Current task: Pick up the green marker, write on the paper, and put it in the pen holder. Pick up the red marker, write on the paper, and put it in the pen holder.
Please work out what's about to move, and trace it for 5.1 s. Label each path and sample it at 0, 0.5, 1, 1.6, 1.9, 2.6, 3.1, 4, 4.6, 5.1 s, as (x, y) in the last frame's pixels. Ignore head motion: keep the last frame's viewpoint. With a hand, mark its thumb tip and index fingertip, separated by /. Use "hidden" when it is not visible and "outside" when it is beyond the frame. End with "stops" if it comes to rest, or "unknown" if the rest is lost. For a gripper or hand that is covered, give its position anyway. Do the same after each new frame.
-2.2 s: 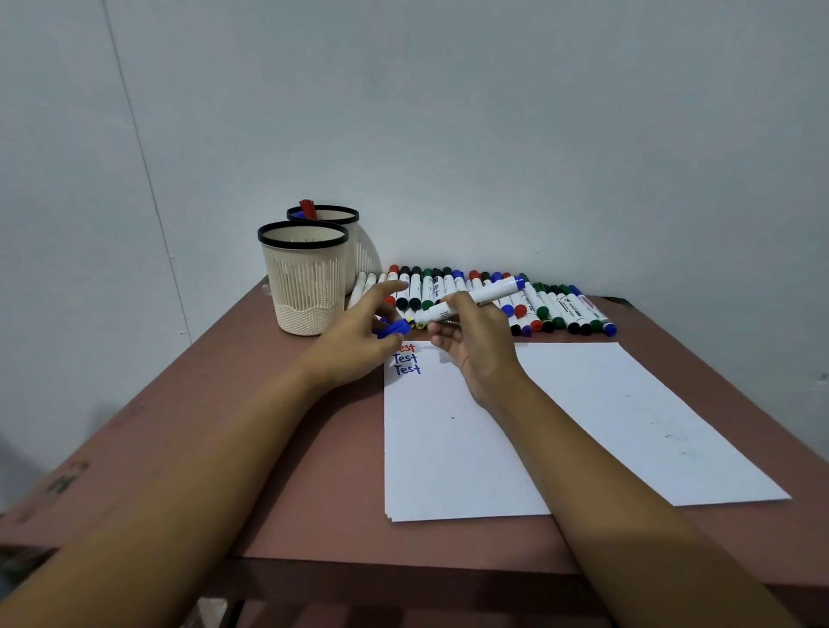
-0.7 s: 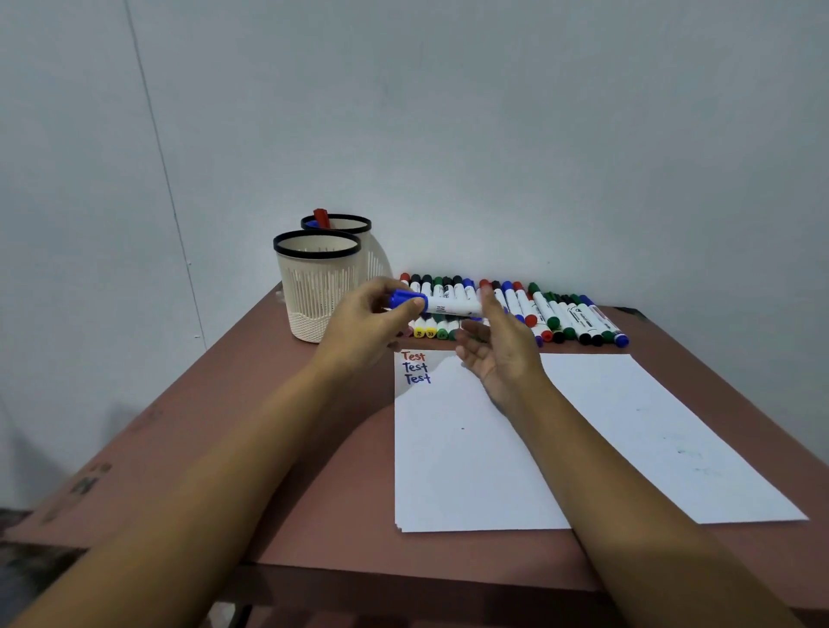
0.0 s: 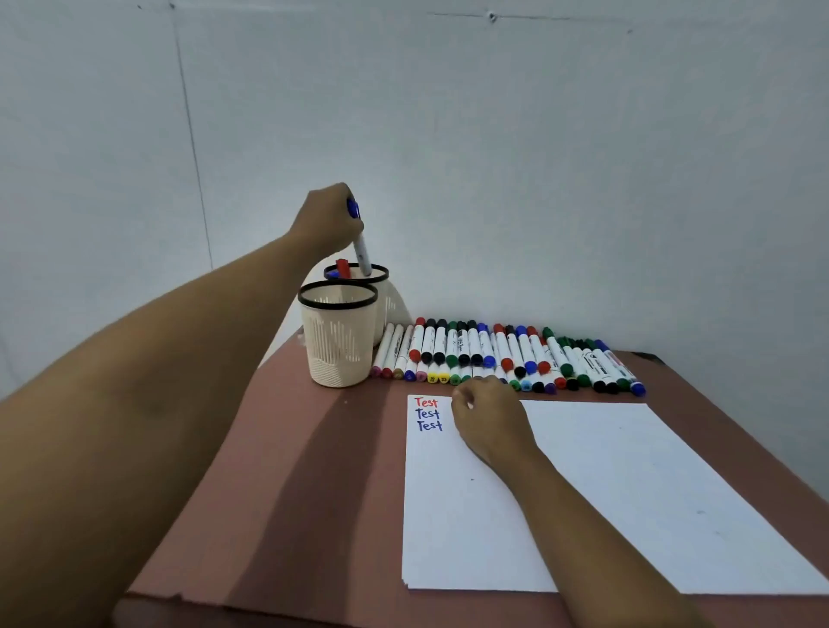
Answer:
blue marker: (360, 243) (378, 273) stops
green marker: (557, 354) (557, 354) (557, 354) (557, 354) (551, 351) (467, 363) (449, 385) (454, 387) (451, 383) (479, 376)
left hand: (348, 218)/(351, 212) (369, 244)/(372, 231) (410, 387)/(417, 379) (398, 390)/(408, 385) (400, 389)/(403, 387) (421, 387)/(418, 338) (430, 389)/(428, 387) (446, 392)/(437, 397) (446, 384)/(434, 395) (439, 399)/(436, 366)
right hand: (461, 381)/(458, 385) (459, 382)/(456, 382) (457, 392)/(458, 393) (561, 347)/(558, 357) (566, 360)/(577, 371) (510, 354)/(504, 358) (461, 357)/(459, 371) (464, 351)/(458, 375) (467, 341)/(460, 366) (479, 345)/(470, 356)

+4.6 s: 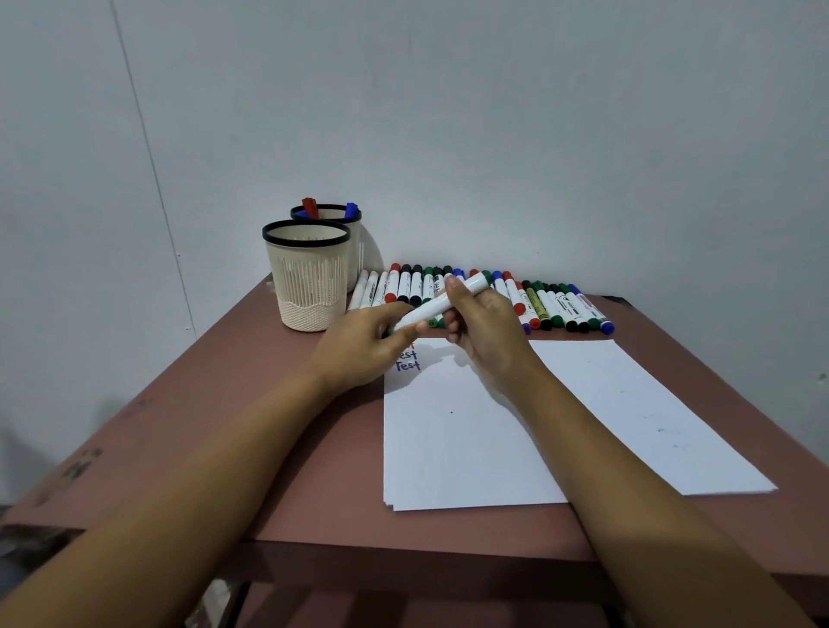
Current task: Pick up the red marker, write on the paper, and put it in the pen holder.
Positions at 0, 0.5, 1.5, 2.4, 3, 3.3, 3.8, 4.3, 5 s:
green marker: (433, 307) (462, 300) (443, 318) (442, 320) (442, 320) (446, 319) (452, 318) (452, 318) (477, 300)
left hand: (424, 320)/(412, 333) (418, 337)/(414, 305) (362, 311)/(365, 315) (363, 313)/(365, 315) (363, 312)/(365, 315) (364, 313)/(366, 315) (363, 312)/(365, 315) (363, 313)/(365, 316) (391, 327)/(416, 299)
right hand: (446, 277)/(438, 303) (458, 283)/(449, 294) (407, 342)/(417, 334) (405, 338)/(418, 336) (408, 339)/(421, 337) (409, 339)/(423, 336) (417, 330)/(430, 325) (414, 333)/(426, 331) (443, 301)/(449, 299)

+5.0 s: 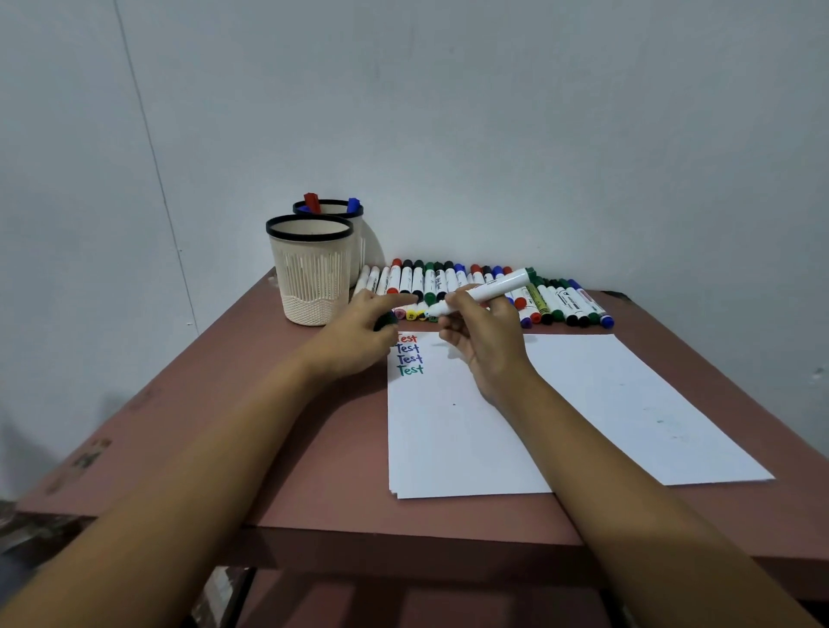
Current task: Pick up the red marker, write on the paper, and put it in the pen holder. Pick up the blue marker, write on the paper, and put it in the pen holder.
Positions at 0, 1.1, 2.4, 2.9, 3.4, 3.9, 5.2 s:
green marker: (479, 294) (457, 300) (363, 182) (323, 183) (354, 211) stops
red marker: (517, 295) (517, 295) (517, 295) (517, 295) (517, 295) (517, 295) (465, 269)
left hand: (394, 321)/(419, 293) (421, 319)/(424, 331) (344, 164)/(340, 150) (312, 164)/(315, 150) (362, 161)/(363, 154) (387, 332)/(392, 326) (388, 316)/(388, 280)
right hand: (446, 295)/(451, 293) (441, 288)/(436, 307) (439, 333)/(435, 339) (438, 334)/(434, 335) (437, 336)/(433, 335) (436, 339)/(433, 355) (493, 269)/(494, 274)

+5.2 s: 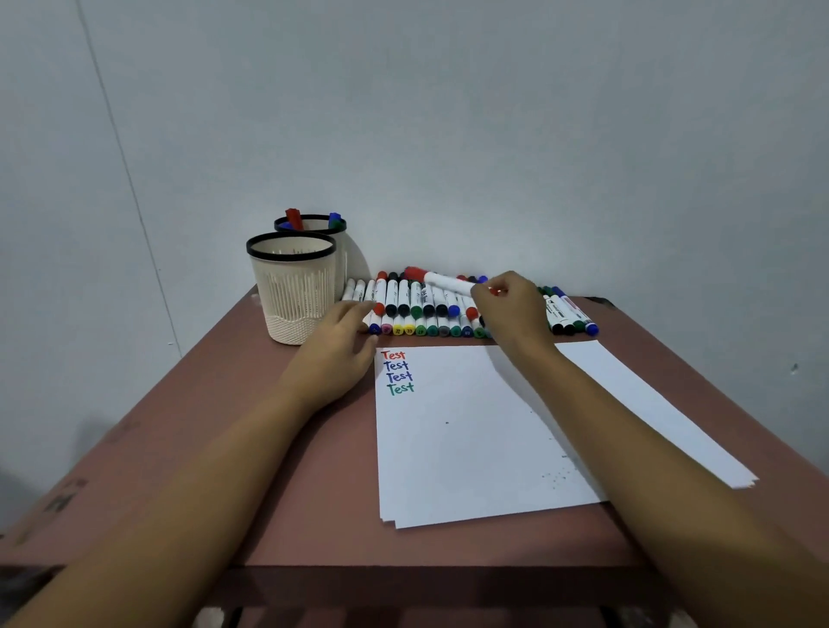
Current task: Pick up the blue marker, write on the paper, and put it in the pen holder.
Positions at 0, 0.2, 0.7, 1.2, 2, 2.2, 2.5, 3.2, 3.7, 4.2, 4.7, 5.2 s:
red marker: (451, 284) (421, 325) (427, 326) (428, 324) (427, 327) (466, 316) (462, 331) (437, 344) (433, 344) (437, 343) (447, 339) (441, 343)
left hand: (375, 333)/(374, 296) (393, 348)/(387, 298) (409, 345)/(395, 350) (417, 339)/(409, 344) (421, 343)/(417, 343) (408, 327)/(404, 312) (334, 314)/(345, 324) (342, 319)/(355, 328) stops
right hand: (478, 282)/(479, 288) (450, 305)/(446, 316) (422, 309)/(418, 329) (430, 303)/(423, 322) (420, 313)/(414, 324) (464, 293)/(456, 303) (416, 337)/(426, 332) (392, 368)/(402, 370) (388, 369)/(407, 370) (393, 359)/(410, 366) (403, 352)/(418, 358) (398, 358)/(416, 364)

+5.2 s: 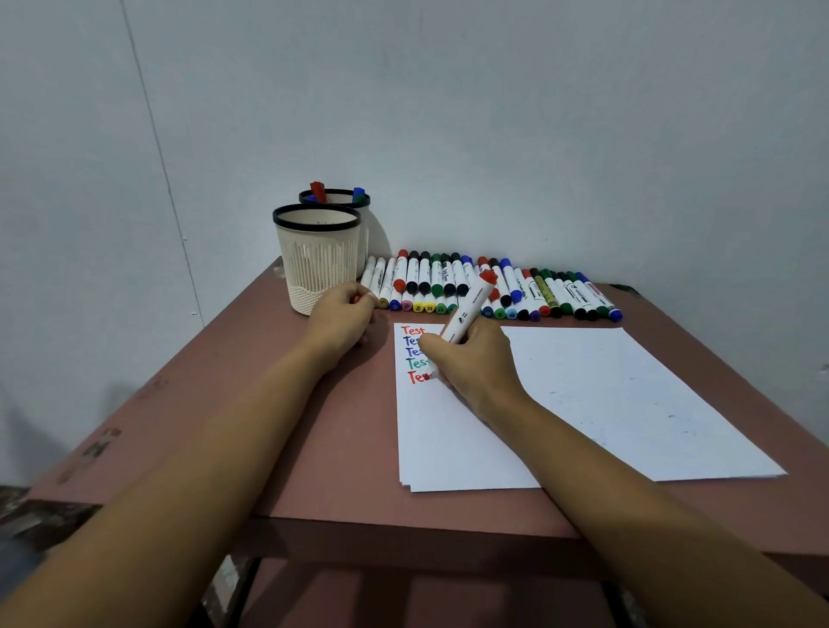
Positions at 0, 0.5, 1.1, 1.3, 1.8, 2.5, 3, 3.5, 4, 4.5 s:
red marker: (464, 317) (464, 312) (491, 306) (499, 297) (495, 291) (469, 297) (467, 297) (446, 284) (359, 152) (335, 170)
left hand: (367, 292)/(378, 301) (367, 294)/(377, 301) (370, 288)/(375, 291) (388, 292)/(404, 298) (419, 317)/(427, 280) (429, 309)/(431, 312) (430, 302)/(430, 328) (420, 281)/(418, 288) (341, 122)/(333, 114) (334, 173)/(328, 156)
right hand: (419, 332)/(437, 338) (425, 327)/(437, 331) (448, 313)/(453, 317) (453, 291)/(455, 299) (463, 284)/(458, 288) (450, 284)/(443, 302) (444, 288)/(439, 297) (494, 262)/(475, 278) (454, 325)/(445, 326) (452, 327)/(444, 330)

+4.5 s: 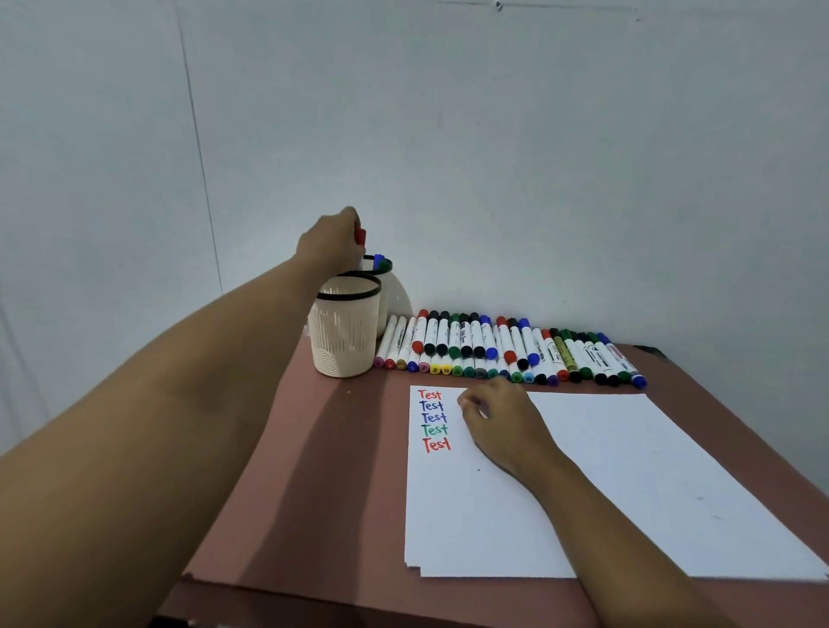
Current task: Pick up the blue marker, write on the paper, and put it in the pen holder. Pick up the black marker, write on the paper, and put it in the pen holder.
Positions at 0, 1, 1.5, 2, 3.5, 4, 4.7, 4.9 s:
red marker: (360, 242) (369, 270) stops
blue marker: (528, 342) (528, 342) (528, 342) (536, 336) (486, 383) (491, 375) (476, 400) (470, 406)
left hand: (359, 244)/(354, 229) (403, 386)/(401, 384) (405, 382)/(405, 381) (405, 380)/(405, 378) (458, 387)/(455, 377) (464, 391)/(452, 349) (399, 359)/(407, 362) (398, 357)/(406, 361)
right hand: (466, 392)/(460, 393) (466, 391)/(458, 397) (540, 338)/(547, 354) (549, 340)/(552, 344) (471, 362)/(462, 381) (485, 348)/(477, 363) (438, 414)/(448, 413) (433, 418)/(445, 416)

